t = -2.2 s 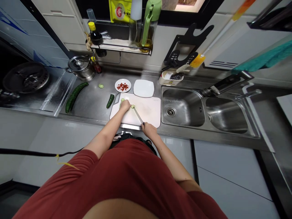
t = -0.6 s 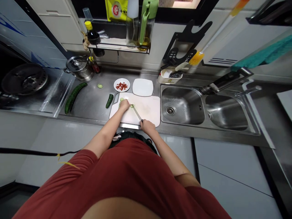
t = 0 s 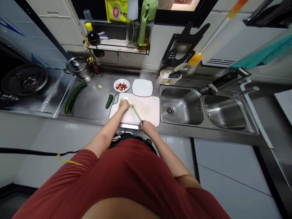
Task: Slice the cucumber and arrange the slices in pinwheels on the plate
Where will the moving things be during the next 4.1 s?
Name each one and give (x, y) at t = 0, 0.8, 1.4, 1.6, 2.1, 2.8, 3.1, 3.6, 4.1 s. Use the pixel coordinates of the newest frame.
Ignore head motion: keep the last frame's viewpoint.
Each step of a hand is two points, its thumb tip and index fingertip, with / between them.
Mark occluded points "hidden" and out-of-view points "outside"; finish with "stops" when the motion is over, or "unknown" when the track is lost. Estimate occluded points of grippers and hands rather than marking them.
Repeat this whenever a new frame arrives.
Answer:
cleaver with black handle: (137, 114) (138, 118) (140, 118) (140, 119) (140, 119) (138, 120) (138, 120) (154, 114) (154, 112)
thin cucumber slice: (132, 106) (132, 106) (132, 106) (132, 106) (130, 108) (120, 111) stops
left hand: (130, 105)/(128, 105) (129, 105)/(129, 105) (132, 107)/(131, 105) (131, 106)/(131, 105) (128, 108)/(129, 107) (118, 112)/(117, 110) stops
right hand: (140, 122)/(143, 124) (142, 125)/(144, 126) (143, 127)/(145, 129) (143, 127)/(145, 129) (143, 127)/(145, 129) (143, 127)/(145, 129) (143, 127)/(146, 129) (156, 116)/(156, 119) (155, 116)/(156, 119)

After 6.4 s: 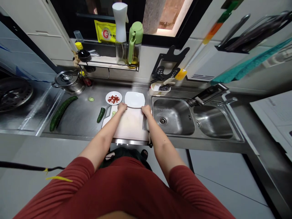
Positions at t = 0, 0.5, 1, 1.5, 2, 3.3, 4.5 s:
white squarish plate: (135, 99) (134, 101) (130, 114) (128, 122) stops
thin cucumber slice: (112, 125) (112, 125) (112, 125) (112, 125) (112, 125) (112, 125) (126, 125)

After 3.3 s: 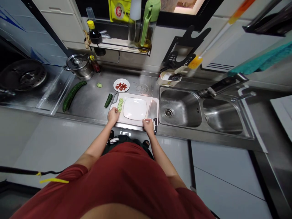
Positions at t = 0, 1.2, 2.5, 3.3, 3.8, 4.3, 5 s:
thin cucumber slice: (119, 110) (134, 109) (134, 105) (135, 102) (135, 105) (135, 102) (135, 102)
left hand: (119, 112)/(118, 111) (132, 106)/(130, 105) (135, 106)/(132, 100) (136, 105)/(132, 98) (135, 105)/(135, 100) (134, 103)/(136, 100) (134, 102)/(136, 100)

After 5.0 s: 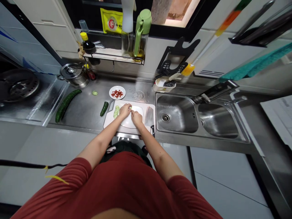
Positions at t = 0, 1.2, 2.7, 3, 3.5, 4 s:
left hand: (130, 109)/(131, 107) (130, 107)/(131, 105) (125, 111)/(126, 109) (119, 114)/(119, 112) (113, 118)/(112, 116) (115, 119)/(114, 118)
right hand: (132, 113)/(131, 111) (132, 112)/(132, 110) (133, 112)/(132, 111) (133, 112)/(132, 110) (130, 116)/(130, 113) (133, 121)/(131, 119)

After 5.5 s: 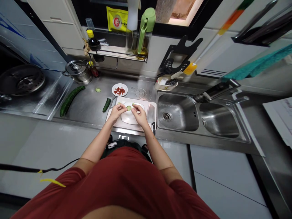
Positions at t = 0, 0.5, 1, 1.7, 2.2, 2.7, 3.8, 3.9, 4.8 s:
left hand: (128, 109)/(125, 109) (130, 108)/(127, 109) (128, 104)/(131, 113) (131, 108)/(129, 107) (131, 109)/(128, 105) (132, 108)/(129, 105) (132, 107)/(132, 106) (132, 107)/(132, 106) (132, 109)/(135, 108)
right hand: (132, 109)/(133, 106) (133, 107)/(132, 109) (134, 106)/(134, 107) (133, 109)/(132, 110) (133, 109)/(133, 111) (134, 108)/(134, 109) (137, 106)/(135, 106) stops

